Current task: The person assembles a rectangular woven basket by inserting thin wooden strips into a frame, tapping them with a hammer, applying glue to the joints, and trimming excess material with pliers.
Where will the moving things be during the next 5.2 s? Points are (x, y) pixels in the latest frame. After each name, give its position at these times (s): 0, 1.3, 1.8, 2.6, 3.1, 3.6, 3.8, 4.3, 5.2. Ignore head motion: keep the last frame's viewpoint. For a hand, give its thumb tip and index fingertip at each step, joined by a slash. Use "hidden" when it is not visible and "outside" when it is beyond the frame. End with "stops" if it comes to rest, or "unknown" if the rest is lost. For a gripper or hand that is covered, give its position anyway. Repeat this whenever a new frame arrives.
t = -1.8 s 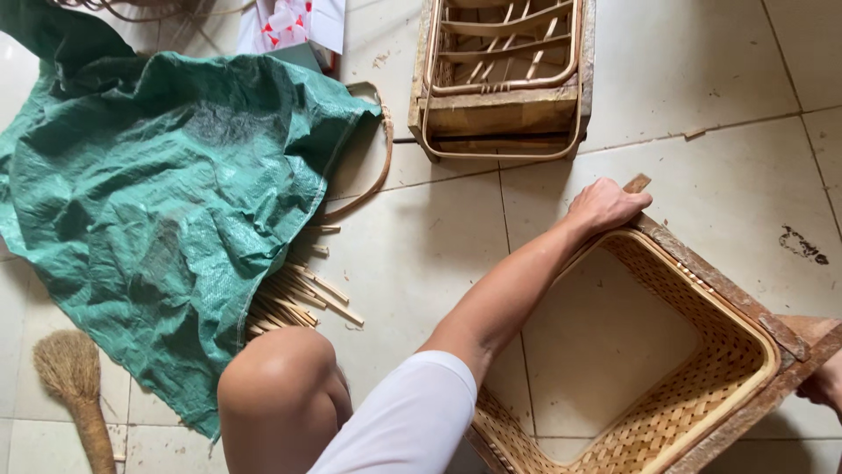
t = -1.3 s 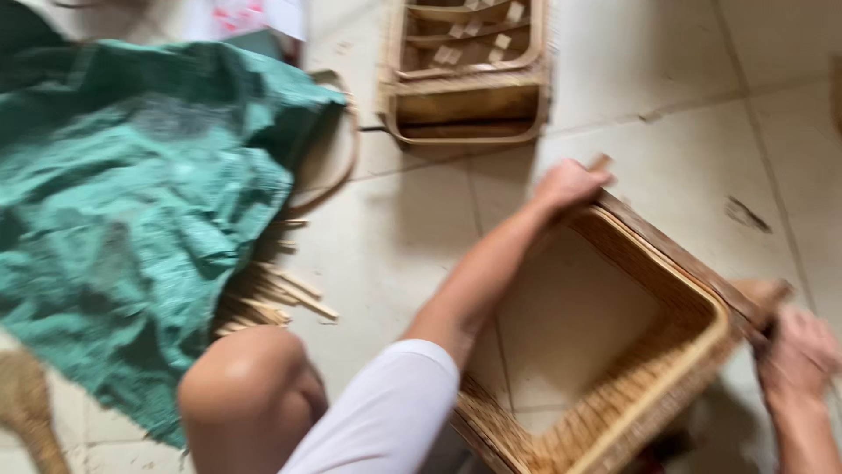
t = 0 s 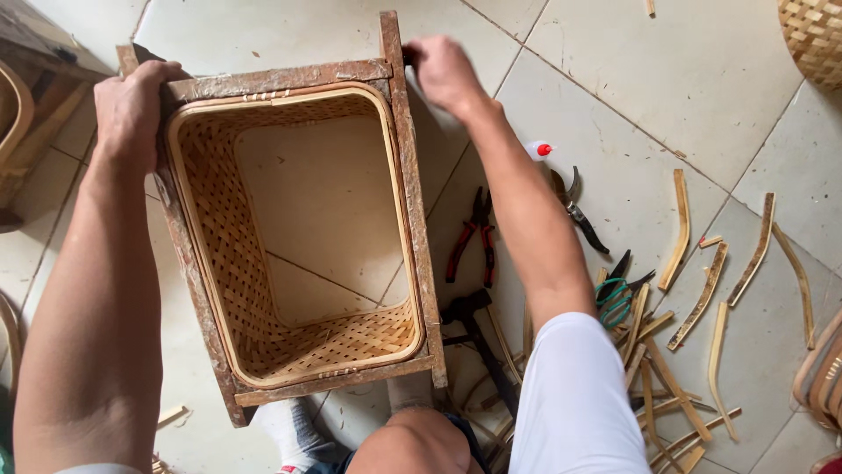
wooden frame holding a woven basket: (297, 234) (300, 235) (316, 230) (306, 227) (294, 198) (292, 213) (280, 225) (286, 215) (321, 210)
flat dark metal wrench: (409, 55) (417, 61) (437, 108) (466, 122) (447, 101) (477, 197) (489, 321) (451, 319) (463, 301)
left hand: (167, 70)/(179, 75) (173, 61)/(185, 77) (174, 53)/(188, 70) (276, 401)/(262, 363) (262, 373)/(251, 362) (259, 380)/(254, 372) (254, 383)/(252, 370) (254, 374)/(256, 360) (266, 375)/(255, 365)
right hand: (437, 45)/(415, 36) (429, 45)/(410, 40) (424, 80)/(410, 53) (466, 322)/(466, 326) (453, 142)/(460, 112) (473, 212)/(469, 193) (490, 329)/(479, 316) (453, 335)/(445, 312) (458, 337)/(465, 331)

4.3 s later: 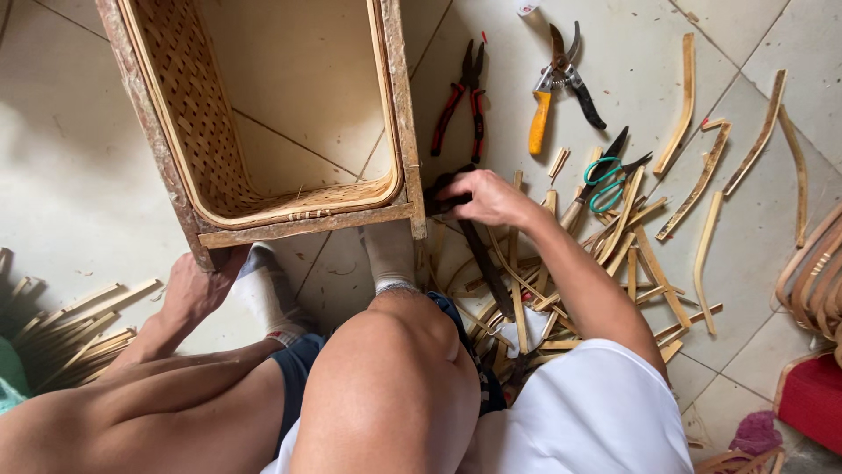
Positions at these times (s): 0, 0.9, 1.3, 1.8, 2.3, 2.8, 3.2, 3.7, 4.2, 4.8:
wooden frame holding a woven basket: (270, 79) (308, 64) (303, 74) (281, 66) (293, 66) (319, 37) (268, 61) (264, 43) (290, 35) (304, 47)
flat dark metal wrench: (450, 201) (456, 200) (467, 197) (468, 177) (512, 161) (483, 174) (498, 186) stops
left hand: (245, 250)/(246, 240) (257, 250)/(245, 243) (264, 244)/(250, 236) (269, 243)/(252, 233) (271, 242)/(250, 231) (269, 230)/(248, 223) (258, 219)/(247, 216) (256, 229)/(249, 225) (250, 235)/(239, 230) (261, 232)/(245, 227)
right hand: (452, 216)/(444, 195) (456, 231)/(464, 227) (470, 208)/(476, 207) (494, 189)/(485, 186) (510, 166)/(526, 149) (492, 185)/(498, 157) (458, 200)/(456, 206) (462, 169)/(459, 173) (462, 170)/(461, 167) (458, 187)/(458, 184)

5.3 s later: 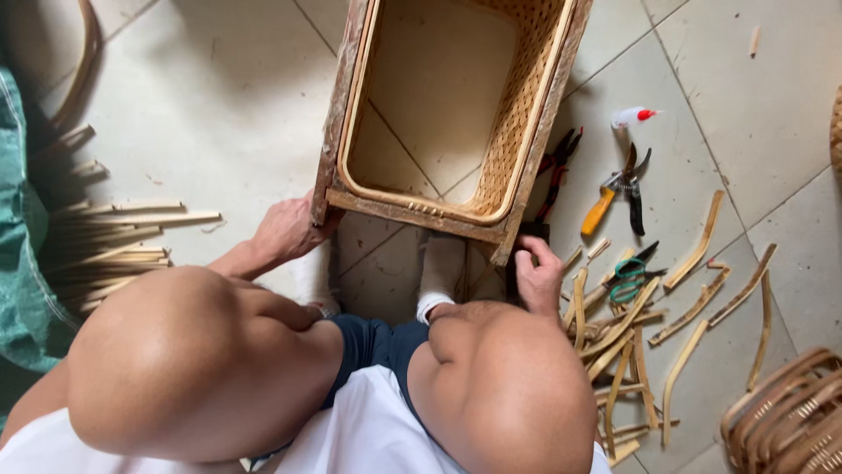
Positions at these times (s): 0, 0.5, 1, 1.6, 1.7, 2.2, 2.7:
wooden frame holding a woven basket: (455, 92) (452, 92) (432, 83) (447, 69) (447, 72) (450, 57) (463, 37)
dark hammer: (502, 294) (502, 294) (502, 294) (501, 280) (499, 276) (470, 241) (483, 239)
left hand: (339, 214)/(324, 193) (335, 213)/(325, 155) (344, 172)/(330, 146) (350, 168)/(341, 144) (351, 170)/(343, 144) (356, 168)/(346, 136) (361, 165)/(338, 109)
right hand: (521, 261)/(520, 242) (473, 267)/(502, 241) (479, 226)/(519, 180) (493, 300)/(514, 289) (489, 298)/(507, 288) (487, 271)/(494, 251) (484, 273)/(494, 255)

